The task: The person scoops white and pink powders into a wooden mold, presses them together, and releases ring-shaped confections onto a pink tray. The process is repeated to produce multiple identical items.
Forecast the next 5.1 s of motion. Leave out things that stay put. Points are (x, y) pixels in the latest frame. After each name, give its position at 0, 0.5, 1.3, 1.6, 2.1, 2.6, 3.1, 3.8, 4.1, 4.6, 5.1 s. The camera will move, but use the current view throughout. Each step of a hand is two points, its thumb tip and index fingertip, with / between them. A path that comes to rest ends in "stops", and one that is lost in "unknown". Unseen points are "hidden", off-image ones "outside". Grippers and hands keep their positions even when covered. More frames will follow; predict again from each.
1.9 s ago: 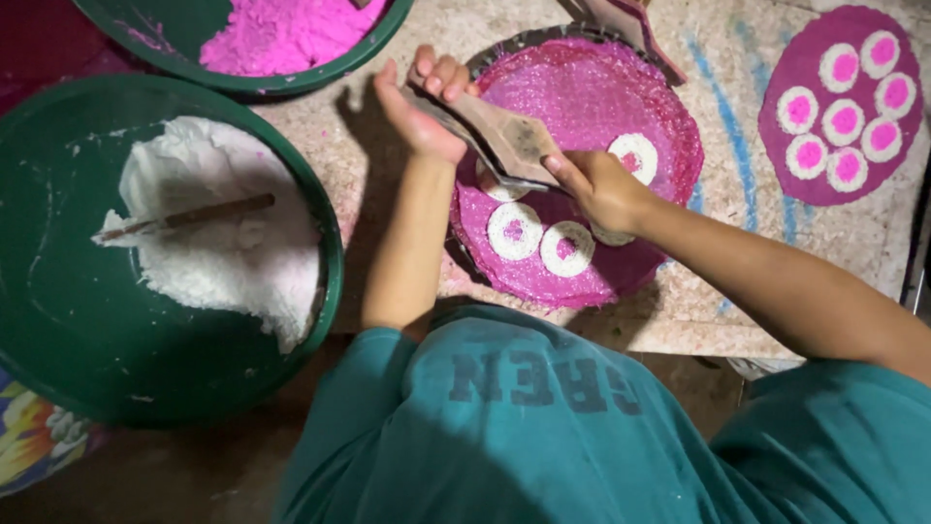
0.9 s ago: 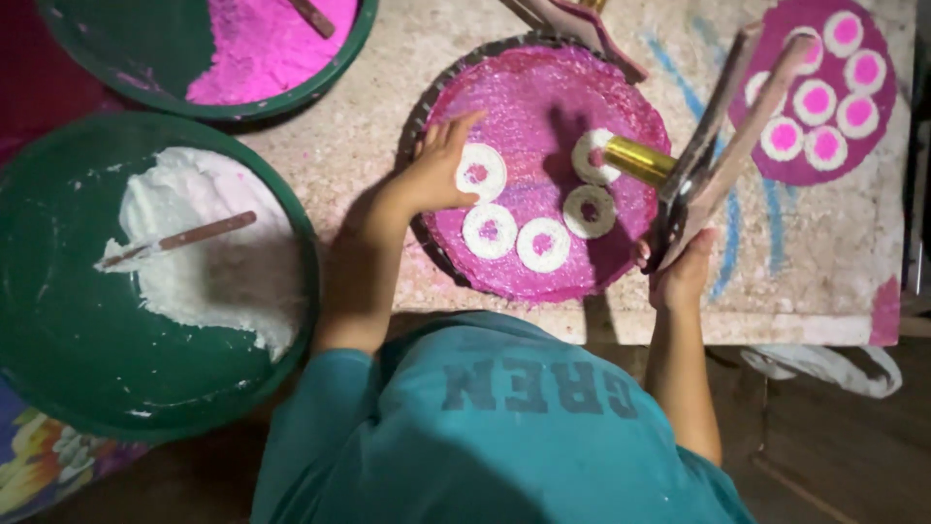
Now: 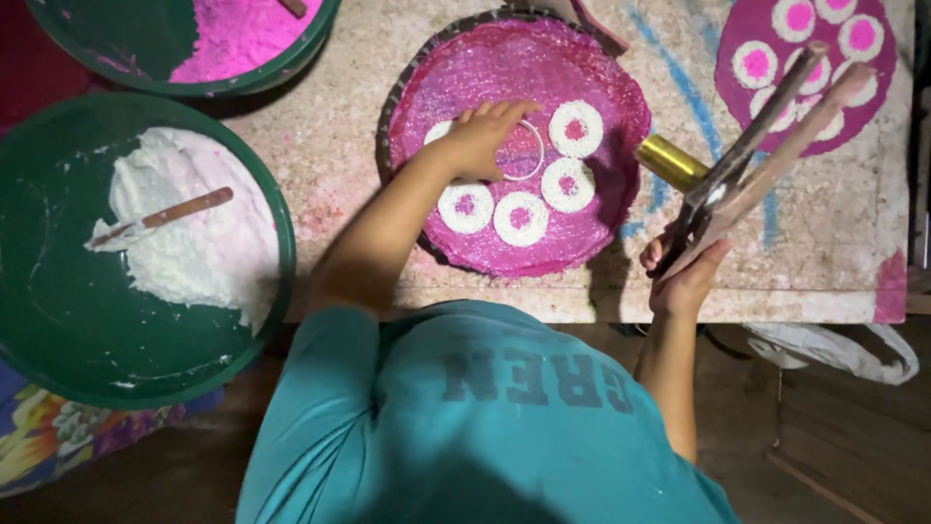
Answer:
wooden dough press with white plunger: (720, 196) (435, 295) (85, 331) (45, 278) outside (83, 194) (103, 218) (211, 183) (237, 125) (190, 65) (219, 71)
thin plastic guide ring: (514, 150) (483, 144) stops
wooden-handled knife with white dough: (163, 217) (163, 217) (163, 217) (192, 213) (246, 205) (259, 133) (237, 161) (269, 157) (341, 123) (354, 104) (357, 73)
left hand: (501, 185)/(543, 97) (481, 328)/(492, 305) (72, 383)/(148, 316) (101, 291)/(112, 283) (49, 276)/(38, 267) (133, 214)/(93, 183) (129, 251)/(139, 233) (250, 197)/(232, 155) (269, 155)/(245, 113) (235, 93)/(208, 63) (241, 79)/(207, 26)
right hand: (735, 241)/(671, 226) (497, 325)/(507, 257) (206, 175)/(170, 169) (172, 217)/(129, 165) (287, 197)/(278, 190) (273, 162)/(250, 141) (249, 182)/(223, 162) (239, 200)/(223, 176) (377, 165)/(343, 129) (374, 166)/(340, 126) (368, 133)/(350, 99)

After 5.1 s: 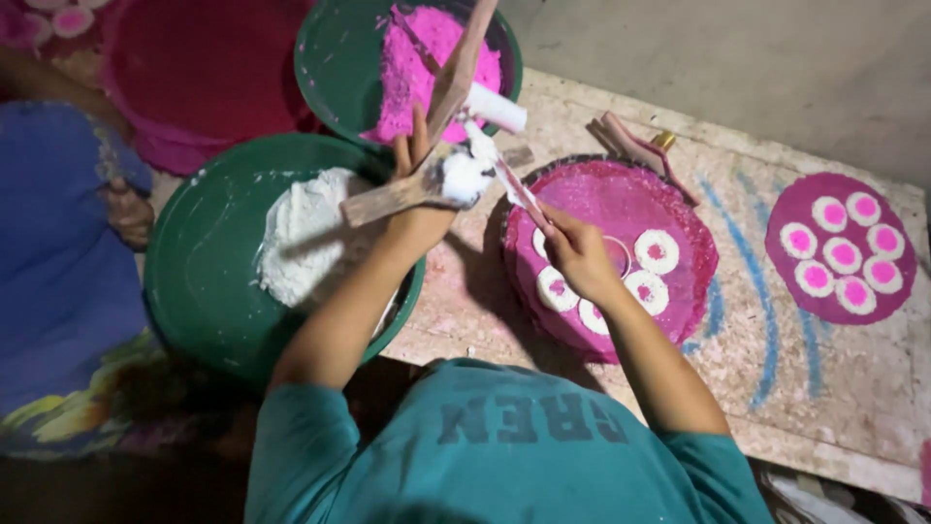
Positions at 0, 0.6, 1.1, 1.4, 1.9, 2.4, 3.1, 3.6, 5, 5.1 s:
wooden dough press with white plunger: (448, 167) (381, 204) (352, 223) (334, 232) (322, 207) (331, 191) (512, 239) (654, 310) (702, 275) (695, 261)
wooden-handled knife with white dough: (516, 186) (430, 189) (406, 218) (404, 240) (440, 218) (410, 195) (373, 241) stops
left hand: (459, 176)/(456, 139) (366, 189)/(325, 140) (371, 229)/(330, 170) (358, 251)/(326, 195) (347, 214)/(304, 163) (354, 198)/(307, 147) (485, 298)/(506, 292) (631, 339)/(641, 311) (636, 181)/(678, 166) (624, 174)/(649, 168)
right hand: (546, 235)/(535, 208) (474, 219)/(453, 196) (444, 236)/(425, 217) (464, 256)/(448, 234) (490, 250)/(468, 216) (453, 241)/(433, 216) (618, 180)/(550, 120) (702, 336)/(748, 300) (753, 303)/(704, 333) (752, 283)/(716, 310)

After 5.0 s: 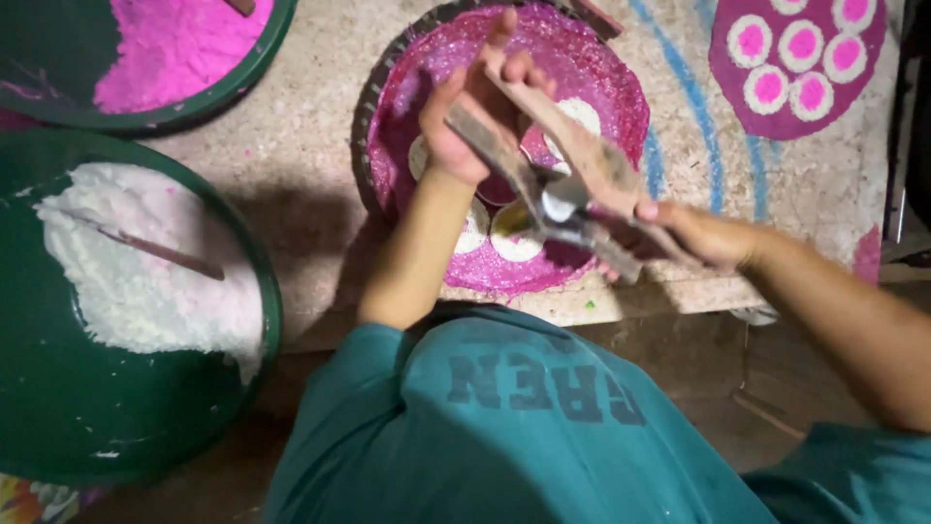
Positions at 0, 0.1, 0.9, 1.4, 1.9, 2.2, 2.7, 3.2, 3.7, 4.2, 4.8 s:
wooden dough press with white plunger: (570, 186) (565, 161) (534, 131) (546, 157) (749, 154) (749, 201) (729, 229) (689, 197) (618, 185) (492, 162) (481, 150)
thin plastic guide ring: (499, 185) (499, 185) (499, 185) (499, 185) (498, 167) (508, 142) (471, 84) (459, 148) (462, 184) stops
left hand: (448, 79)/(503, 38) (441, 59)/(475, 40) (417, 25)/(442, 30) (432, 55)/(465, 59) (490, 207)/(521, 109) (501, 191)/(516, 81) (387, 108)/(385, 70) (452, 195)/(456, 175) (478, 185)/(445, 124) (316, 69)/(368, 87) (322, 62)/(368, 85)
right hand: (637, 203)/(594, 234) (636, 175)/(608, 200) (576, 161)/(576, 162) (594, 180)/(597, 211) (810, 228)/(714, 196) (796, 278)/(696, 244) (755, 300)/(683, 265) (730, 265)/(655, 230) (665, 243)/(599, 238) (541, 173)/(560, 201) (518, 164)/(537, 165)

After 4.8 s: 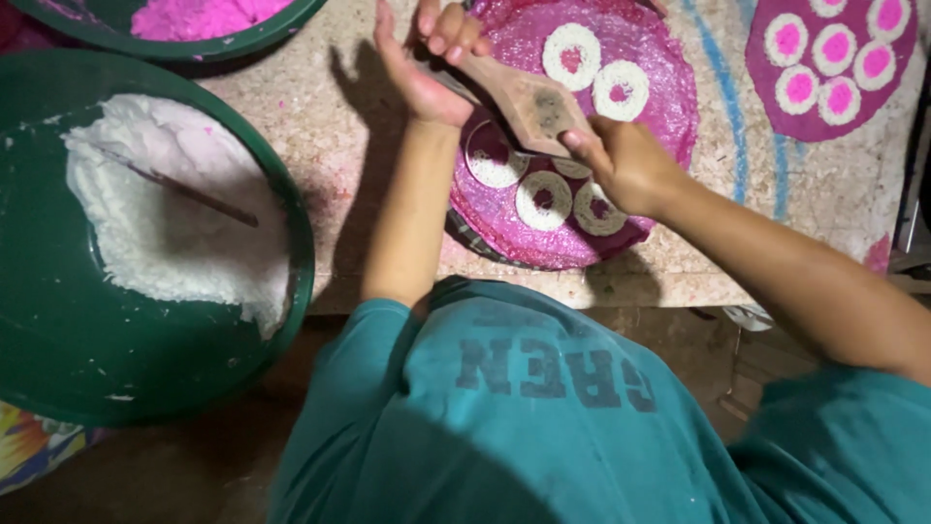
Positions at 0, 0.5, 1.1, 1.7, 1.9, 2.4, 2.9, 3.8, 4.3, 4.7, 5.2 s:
wooden dough press with white plunger: (531, 114) (545, 142) (720, 178) (634, 249) (558, 365) (447, 426) (228, 275) outside outside (197, 194) (440, 152)
thin plastic guide ring: (496, 153) (496, 153) (505, 118) (523, 86) stops
wooden-handled knife with white dough: (177, 186) (177, 186) (177, 186) (177, 186) (177, 186) (177, 186) (177, 186) (119, 83) (181, 197) (365, 175) (538, 193)
left hand: (383, 6)/(426, 35) (406, 50)/(448, 55) (505, 163)/(501, 57) (609, 234)/(659, 144) (559, 365)/(575, 338) (411, 394)/(417, 370) (287, 281)/(313, 288) (15, 238)/(5, 222) outside (233, 197)/(170, 130) (485, 189)/(480, 131)
right hand: (568, 131)/(581, 137) (590, 150)/(596, 170) (759, 226)/(685, 225) (673, 319)/(670, 274) (633, 389)/(686, 323) (578, 496)/(572, 434) (330, 139)/(254, 137) (150, 102)/(153, 89) (197, 229)/(157, 208) (426, 204)/(393, 186) (604, 259)/(584, 210)

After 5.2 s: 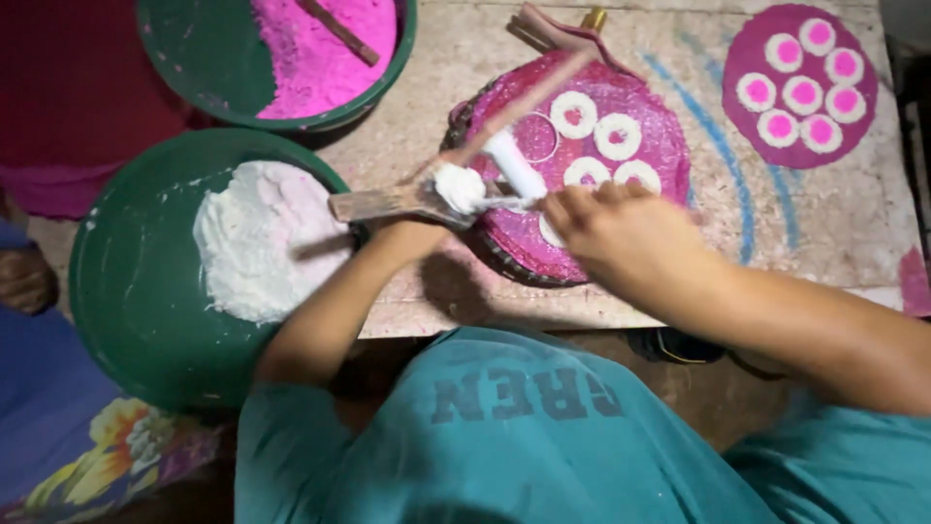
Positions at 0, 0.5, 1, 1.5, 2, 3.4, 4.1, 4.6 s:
wooden dough press with white plunger: (448, 186) (461, 138) (439, 100) (278, 52) (466, 212) (674, 180) (567, 165) (563, 113)
wooden-handled knife with white dough: (531, 204) (564, 177) (524, 160) (407, 248) (273, 214) stops
round tray with pink mesh mats: (570, 167) (570, 167) (570, 167) (570, 167) (570, 167) (560, 168) (566, 149) (566, 149)
left hand: (489, 210)/(478, 166) (488, 160)/(471, 104) (463, 94)/(398, 12) (317, 73)/(260, 32) (461, 257)/(480, 225) (450, 140)/(451, 122) (455, 97)/(524, 65) (446, 83)/(472, 70)
right hand: (588, 235)/(564, 199) (623, 212)/(609, 184) (545, 203)/(536, 170) (439, 265)/(416, 246) (634, 83)/(527, 27) (685, 276)/(654, 214) (638, 214)/(587, 258) (609, 157)/(607, 208)

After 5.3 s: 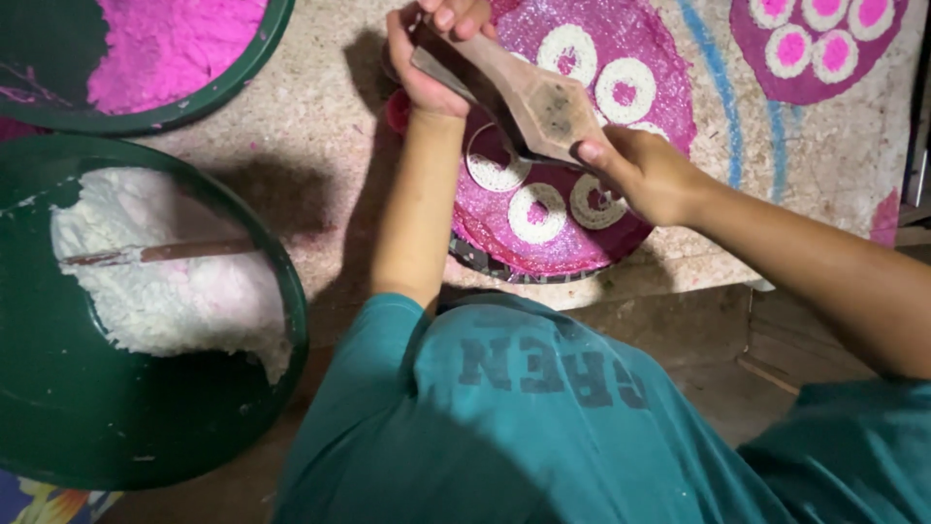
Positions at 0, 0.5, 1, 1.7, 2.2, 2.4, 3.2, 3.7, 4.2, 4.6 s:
wooden dough press with white plunger: (538, 111) (531, 151) (760, 157) outside outside stops
pink-stained wooden dough press: outside outside outside outside outside outside (576, 149) (550, 151) (650, 339) outside
thin plastic guide ring: (498, 154) (498, 154) (500, 149) (393, 209) (374, 245) (374, 246) (395, 288) stops
left hand: (396, 9)/(429, 14) (404, 57)/(433, 51) (494, 191)/(481, 98) (403, 226)/(350, 168) (391, 267)/(338, 223) (390, 265)/(340, 220) outside/(456, 20) (422, 16)/(438, 51) (569, 263)/(593, 229) (536, 395)/(532, 361)
right hand: (583, 144)/(592, 152) (581, 170)/(584, 199) (803, 225)/(727, 211) outside outside outside (602, 115)/(596, 163) (572, 128)/(581, 153) (638, 275)/(649, 212) (612, 431)/(608, 373)

